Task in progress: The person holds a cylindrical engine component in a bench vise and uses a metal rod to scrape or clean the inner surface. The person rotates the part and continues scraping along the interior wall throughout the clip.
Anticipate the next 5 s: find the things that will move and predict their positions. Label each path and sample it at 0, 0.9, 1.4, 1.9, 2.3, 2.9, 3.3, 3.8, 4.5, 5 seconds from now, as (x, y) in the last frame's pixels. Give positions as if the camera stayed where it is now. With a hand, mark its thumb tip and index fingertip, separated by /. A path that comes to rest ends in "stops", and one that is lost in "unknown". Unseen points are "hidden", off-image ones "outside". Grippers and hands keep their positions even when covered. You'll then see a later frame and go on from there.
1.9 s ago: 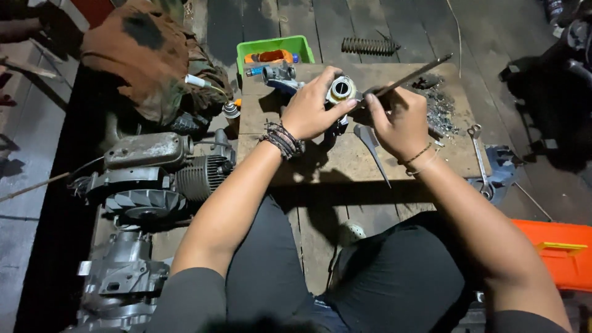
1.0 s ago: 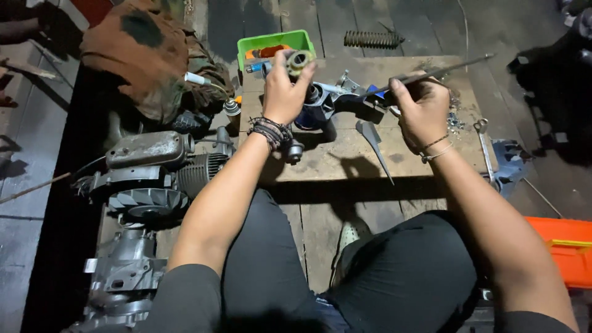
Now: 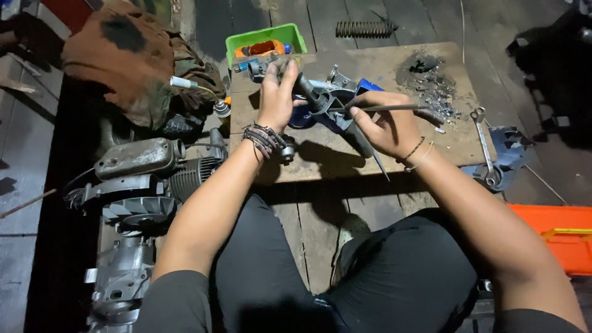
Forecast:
long metal rod: (384, 108) (383, 104) (385, 108) (379, 111) (376, 99) (377, 90) (388, 89) (371, 95) (381, 90) (377, 93)
metal handlebar tube with yellowish collar, blue housing and lever: (327, 106) (323, 114) (328, 116) (330, 115) (330, 115) (333, 117) (334, 119) (335, 118) (333, 121) (331, 123)
left hand: (293, 64)/(295, 60) (323, 81)/(306, 71) (333, 86)/(319, 73) (338, 87)/(321, 75) (339, 88)/(322, 76) (338, 91)/(323, 75) (334, 94)/(323, 78) (340, 99)/(329, 77) (336, 102)/(331, 80) (331, 104)/(330, 83)
right hand: (356, 111)/(355, 106) (362, 105)/(361, 105) (362, 109)/(361, 109) (355, 114)/(358, 113) (351, 108)/(356, 108) (357, 97)/(358, 97) (359, 102)/(360, 106) (350, 107)/(355, 108) (354, 106)/(356, 109) (356, 104)/(355, 107)

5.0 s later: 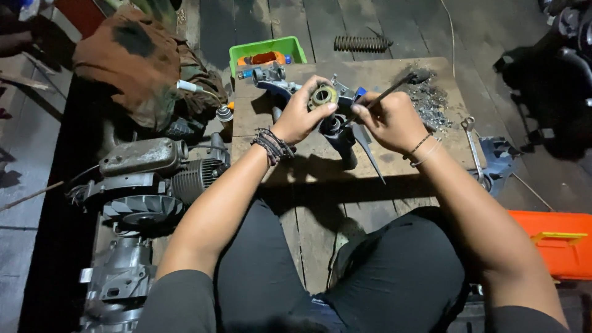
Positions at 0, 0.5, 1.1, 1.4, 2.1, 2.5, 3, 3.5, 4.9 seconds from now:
long metal rod: (379, 98) (385, 91) (376, 95) (375, 91) (405, 81) (393, 87) (397, 85) (397, 83) (399, 80)
left hand: (335, 108)/(334, 88) (341, 103)/(329, 83) (344, 101)/(337, 82) (345, 101)/(336, 83) (338, 102)/(334, 83) (332, 101)/(331, 83) (333, 97)/(327, 79) (344, 102)/(333, 79) (341, 100)/(333, 83)
right hand: (359, 109)/(358, 111) (362, 97)/(363, 99) (355, 104)/(359, 108) (355, 104)/(359, 106) (378, 85)/(377, 95) (374, 91)/(371, 103) (373, 87)/(370, 98) (368, 93)/(368, 109) (380, 81)/(379, 90)

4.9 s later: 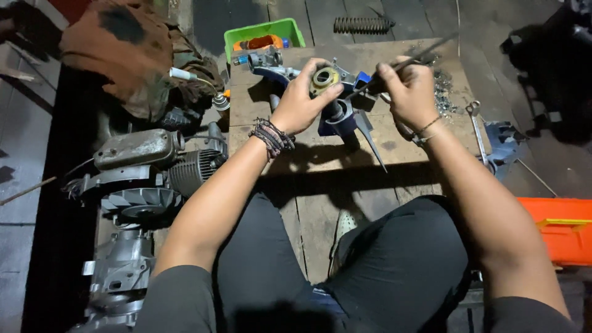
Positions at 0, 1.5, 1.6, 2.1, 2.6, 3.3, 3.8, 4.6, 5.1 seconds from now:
long metal rod: (401, 65) (399, 63) (410, 61) (414, 61) (403, 67) (418, 58) (412, 61) (423, 66) (410, 71)
left hand: (340, 87)/(331, 69) (343, 91)/(337, 70) (340, 93)/(330, 67) (338, 98)/(330, 72) (328, 94)/(341, 72) (338, 96)/(335, 65) (341, 94)/(337, 73) (334, 95)/(333, 75) (345, 95)/(337, 83)
right hand: (381, 67)/(379, 76) (375, 71)/(383, 89) (385, 63)/(385, 76) (389, 68)/(386, 75) (376, 79)/(374, 86) (399, 57)/(397, 71) (383, 67)/(383, 72) (396, 69)/(393, 58) (389, 74)/(384, 68)

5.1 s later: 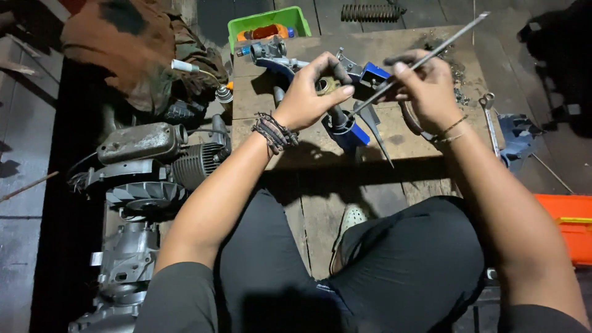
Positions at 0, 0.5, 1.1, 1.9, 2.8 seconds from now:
long metal rod: (418, 64) (405, 69) (396, 75) (412, 66) (406, 68)
right hand: (396, 67)/(390, 60) (383, 73)/(378, 71) (369, 83)/(371, 81) (390, 71)/(385, 65) (383, 78)/(376, 70)

